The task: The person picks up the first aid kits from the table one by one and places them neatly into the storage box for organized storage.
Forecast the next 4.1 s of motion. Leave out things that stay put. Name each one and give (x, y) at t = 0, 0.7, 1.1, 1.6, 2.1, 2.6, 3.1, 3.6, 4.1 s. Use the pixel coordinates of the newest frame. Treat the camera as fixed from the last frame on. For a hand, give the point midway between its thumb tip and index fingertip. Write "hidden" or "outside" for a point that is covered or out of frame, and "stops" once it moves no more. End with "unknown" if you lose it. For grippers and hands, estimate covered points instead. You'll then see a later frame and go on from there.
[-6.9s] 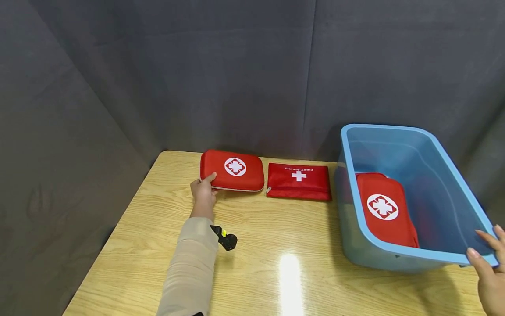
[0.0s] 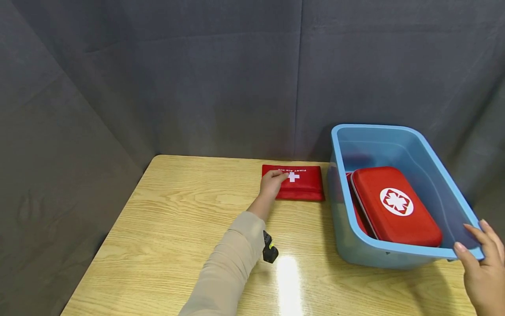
flat red first aid pouch with white cross: (293, 183) (293, 183) (293, 183) (293, 183) (294, 181) (295, 179) (294, 178) (288, 167) (290, 149)
left hand: (284, 171) (261, 184) (264, 185) (268, 191) (272, 189) (277, 182) (273, 177) (264, 167) (259, 154)

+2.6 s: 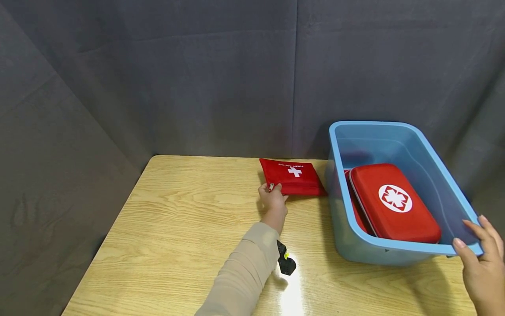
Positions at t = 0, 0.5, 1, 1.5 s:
flat red first aid pouch with white cross: (294, 177) (292, 176) (286, 166) (288, 147)
left hand: (275, 181) (271, 176) (262, 165) (256, 153)

